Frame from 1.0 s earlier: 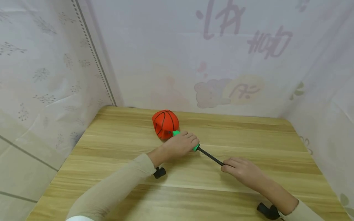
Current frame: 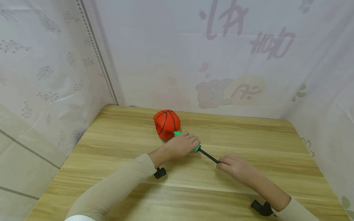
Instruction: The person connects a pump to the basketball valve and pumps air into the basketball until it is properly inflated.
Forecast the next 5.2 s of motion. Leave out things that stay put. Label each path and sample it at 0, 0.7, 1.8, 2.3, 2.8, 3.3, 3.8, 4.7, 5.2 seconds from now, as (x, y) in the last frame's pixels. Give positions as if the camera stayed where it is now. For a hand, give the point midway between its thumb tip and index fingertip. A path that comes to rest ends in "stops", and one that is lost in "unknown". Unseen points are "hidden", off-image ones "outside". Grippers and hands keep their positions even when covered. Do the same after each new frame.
right hand: (214, 169) (203, 161) (210, 164) (205, 159) (218, 168) (201, 156) (218, 169) (202, 156) (220, 168)

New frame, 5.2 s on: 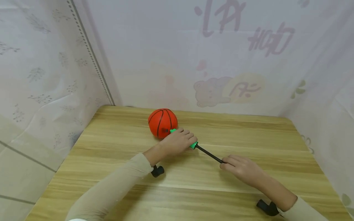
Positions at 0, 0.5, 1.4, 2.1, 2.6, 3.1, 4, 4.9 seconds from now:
right hand: (218, 168) (200, 156) (215, 166) (201, 157) (216, 166) (197, 154) (214, 162) (219, 165)

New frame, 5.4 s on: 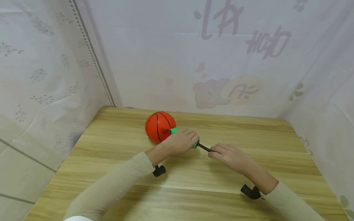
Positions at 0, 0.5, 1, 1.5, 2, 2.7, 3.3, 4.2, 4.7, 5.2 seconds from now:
right hand: (207, 157) (203, 154) (217, 164) (200, 153) (222, 165) (202, 155) (225, 166) (209, 162) (222, 165) (204, 154)

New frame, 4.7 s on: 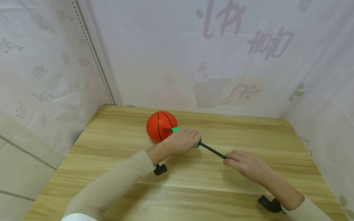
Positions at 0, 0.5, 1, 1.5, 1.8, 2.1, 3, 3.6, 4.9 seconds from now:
right hand: (223, 165) (204, 154) (223, 166) (212, 159) (205, 157) (216, 163) (205, 157) (224, 169) (227, 167)

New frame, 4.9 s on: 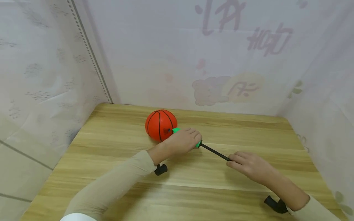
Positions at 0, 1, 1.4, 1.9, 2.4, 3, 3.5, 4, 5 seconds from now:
right hand: (226, 166) (214, 156) (226, 161) (213, 151) (209, 150) (225, 159) (219, 153) (206, 149) (219, 153)

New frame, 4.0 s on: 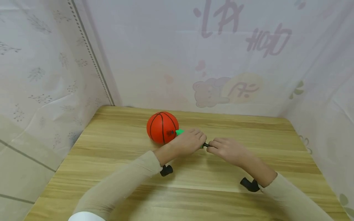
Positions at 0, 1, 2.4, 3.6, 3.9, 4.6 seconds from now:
small orange basketball: (163, 128) (163, 128) (167, 126) (168, 129) stops
green hand pump with black plunger: (191, 139) (190, 138) (197, 134) (199, 132) (199, 133) (200, 134)
left hand: (198, 145) (198, 144) (175, 130) stops
right hand: (206, 151) (219, 155) (214, 143) (212, 137) (202, 133) (180, 133)

